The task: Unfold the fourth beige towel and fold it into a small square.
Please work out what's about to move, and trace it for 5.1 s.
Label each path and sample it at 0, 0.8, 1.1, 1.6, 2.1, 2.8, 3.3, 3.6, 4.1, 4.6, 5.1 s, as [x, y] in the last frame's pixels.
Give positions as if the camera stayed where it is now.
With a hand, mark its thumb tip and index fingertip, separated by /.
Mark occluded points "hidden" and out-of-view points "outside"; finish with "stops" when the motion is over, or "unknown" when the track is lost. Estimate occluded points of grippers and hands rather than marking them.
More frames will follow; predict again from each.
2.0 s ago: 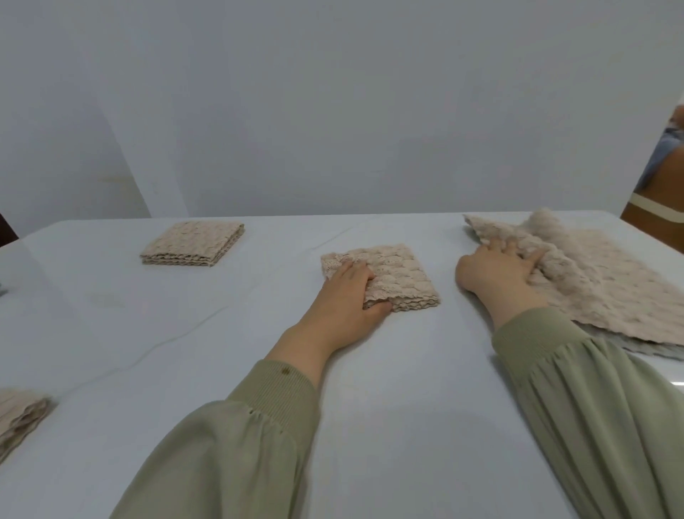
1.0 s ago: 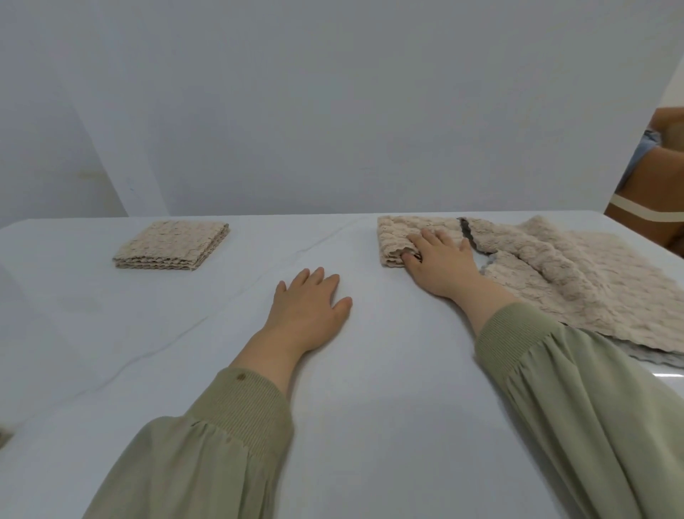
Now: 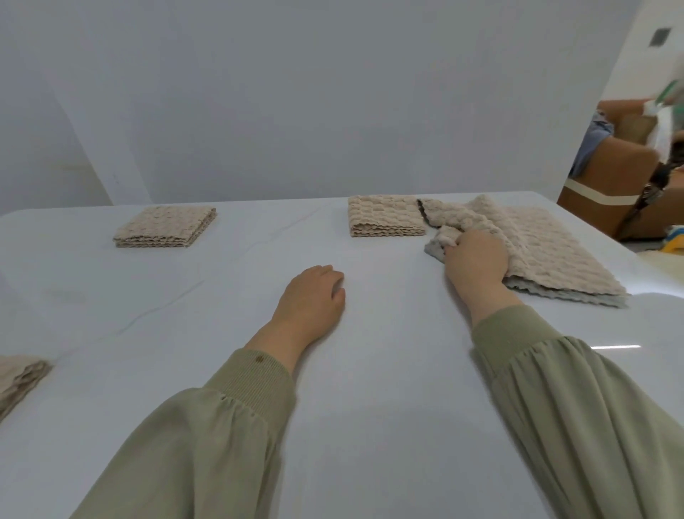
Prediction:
beige textured towel: [529, 246] [485, 259] [378, 289] [353, 288] [293, 285] [176, 263] [158, 225] [285, 237] [317, 277] [314, 284] [327, 270]
gray textured towel: [556, 293] [548, 269] [472, 283] [461, 276] [454, 274] [346, 307] [258, 296] [203, 291] [206, 285] [198, 297] [198, 297]
left hand: [340, 282]/[341, 266] [301, 271]/[320, 262] [233, 264]/[244, 251] [302, 303]/[295, 266] [239, 268]/[227, 231] [141, 275]/[129, 264] [188, 252]/[182, 234] [281, 294]/[250, 255] [210, 310]/[204, 286] [347, 294]/[328, 257] [358, 266]/[338, 238]
right hand: [456, 245]/[464, 256] [425, 231]/[419, 220] [283, 296]/[296, 275] [319, 266]/[333, 284] [397, 296]/[394, 292] [320, 278]/[321, 281] [316, 236]/[318, 224] [311, 252]/[334, 223] [366, 240]/[361, 257] [370, 232]/[367, 257] [400, 232]/[401, 233]

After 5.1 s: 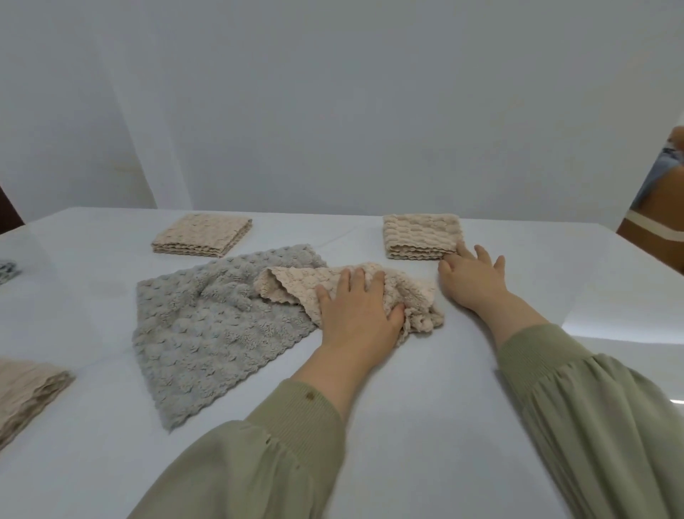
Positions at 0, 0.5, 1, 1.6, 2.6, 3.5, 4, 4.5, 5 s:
beige textured towel: [363, 295] [401, 310] [464, 336] [497, 346] [462, 356] [480, 384] [459, 412] [440, 478] [411, 495]
left hand: [399, 297]/[379, 263] [393, 300]/[397, 295] [445, 323]/[470, 331] [474, 342]/[473, 360] [409, 396]/[396, 397] [396, 345]/[394, 403] [417, 356]/[403, 368] [393, 372]/[371, 364] [298, 387]/[312, 398]
right hand: [446, 260]/[446, 261] [434, 250]/[415, 262] [458, 288]/[476, 312] [512, 293]/[514, 292] [455, 367]/[448, 325] [630, 279]/[577, 309] [459, 365]/[467, 348] [459, 398]/[448, 395] [417, 432]/[439, 424]

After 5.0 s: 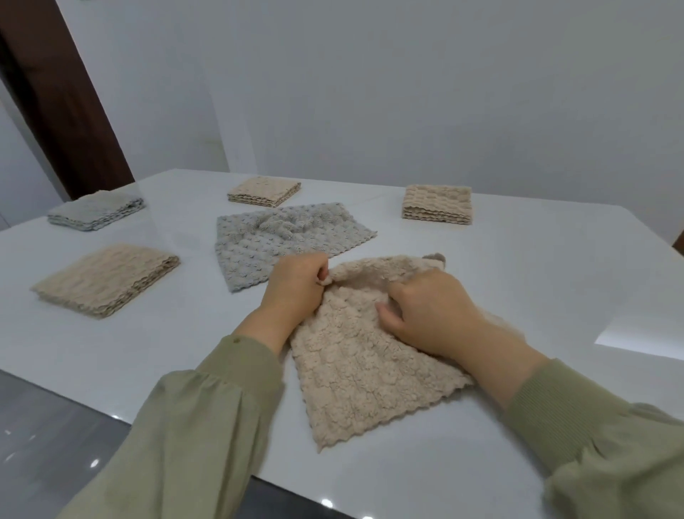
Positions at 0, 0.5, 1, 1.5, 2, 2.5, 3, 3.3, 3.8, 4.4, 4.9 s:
beige textured towel: [372, 345] [386, 333] [390, 337] [394, 339] [386, 339] [385, 335] [386, 333] [392, 330] [379, 258] [383, 270] [382, 272]
left hand: [312, 278]/[318, 280] [328, 267]/[328, 239] [379, 318]/[372, 268] [377, 303]/[376, 270] [337, 269]/[319, 262] [308, 256]/[297, 234] [309, 260]/[322, 252] [304, 245]/[316, 240] [283, 202]/[300, 196] [304, 272]/[305, 261] [303, 276]/[303, 262]
right hand: [376, 298]/[397, 307] [417, 267]/[438, 265] [418, 269]/[447, 290] [448, 244]/[463, 211] [408, 282]/[416, 259] [413, 269]/[434, 257] [463, 266]/[457, 253] [470, 254]/[465, 258] [458, 212]/[450, 188] [474, 273]/[459, 260] [474, 274]/[467, 259]

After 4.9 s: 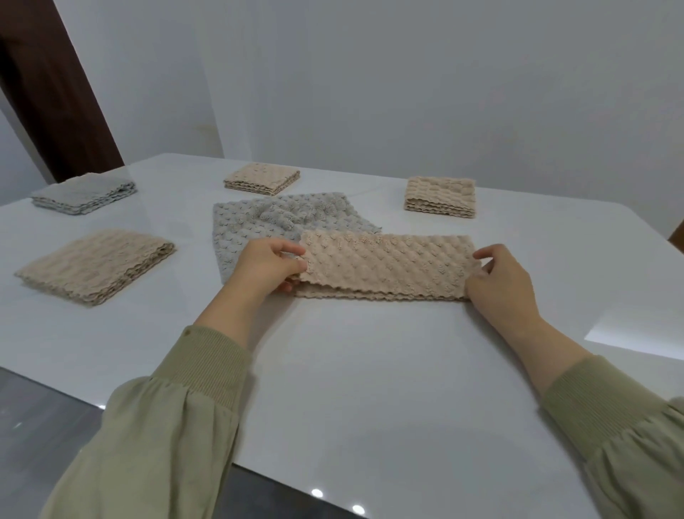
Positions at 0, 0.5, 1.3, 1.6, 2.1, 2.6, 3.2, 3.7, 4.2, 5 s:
beige textured towel: [387, 264] [388, 265] [391, 273] [387, 280] [397, 281] [403, 306] [394, 329] [395, 322] [397, 328] [395, 332]
left hand: [306, 266]/[306, 252] [310, 279]/[310, 265] [361, 301]/[362, 304] [352, 244]/[356, 246] [359, 265]/[353, 246] [367, 257]/[356, 291] [362, 254]/[371, 250] [377, 292]/[366, 261] [370, 256]/[368, 246] [354, 242]/[344, 241]
right hand: [481, 268]/[475, 252] [478, 283]/[475, 264] [429, 300]/[430, 306] [412, 241]/[404, 235] [447, 251]/[455, 238] [437, 267]/[448, 280] [391, 292]/[387, 266] [411, 285]/[411, 262] [424, 252]/[418, 249] [413, 249]/[420, 247]

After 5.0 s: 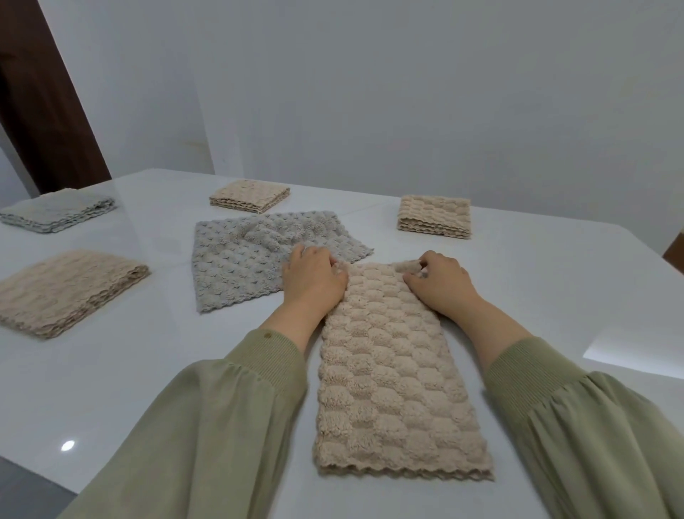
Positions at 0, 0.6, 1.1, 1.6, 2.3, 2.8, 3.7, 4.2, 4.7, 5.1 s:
beige textured towel: [389, 364] [392, 363] [392, 369] [389, 371] [392, 368] [387, 286] [385, 291] [385, 293] [394, 294] [394, 292]
left hand: [344, 265]/[334, 264] [361, 274]/[363, 255] [351, 261]/[352, 257] [347, 264]/[334, 264] [342, 262]/[346, 254] [353, 236]/[362, 240] [341, 287]/[345, 283] [340, 291]/[346, 287] [379, 298]/[383, 265] [376, 307]/[383, 277]
right hand: [407, 273]/[415, 271] [413, 280]/[407, 268] [411, 270]/[408, 261] [408, 274]/[412, 270] [415, 277]/[424, 281] [433, 241]/[426, 254] [436, 302]/[428, 295] [433, 312]/[426, 307] [433, 314]/[425, 312] [426, 319]/[425, 317]

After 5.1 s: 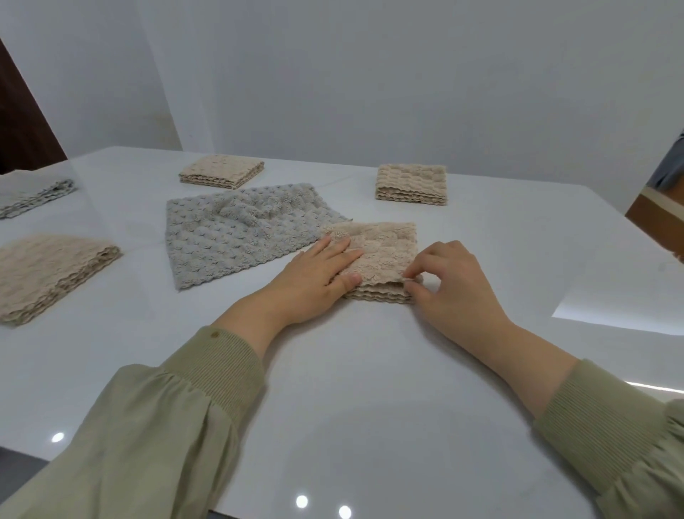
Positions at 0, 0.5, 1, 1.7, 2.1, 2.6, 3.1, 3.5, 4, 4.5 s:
beige textured towel: [374, 258] [375, 258] [358, 268] [368, 295] [376, 301] [378, 302] [378, 301] [389, 300] [413, 294] [540, 279]
left hand: [357, 273]/[362, 245] [352, 290]/[354, 273] [348, 270]/[349, 285] [308, 264]/[333, 251] [323, 264]/[340, 260] [340, 251]/[342, 262] [329, 255]/[328, 250] [349, 267]/[338, 252] [380, 260]/[391, 232] [498, 281]/[489, 265]
right hand: [405, 281]/[404, 280] [407, 297]/[411, 298] [357, 238]/[357, 231] [351, 282]/[352, 255] [358, 270]/[358, 245] [358, 272]/[362, 249] [362, 274]/[365, 247] [403, 255]/[413, 259] [435, 254]/[448, 245] [581, 235]/[583, 211]

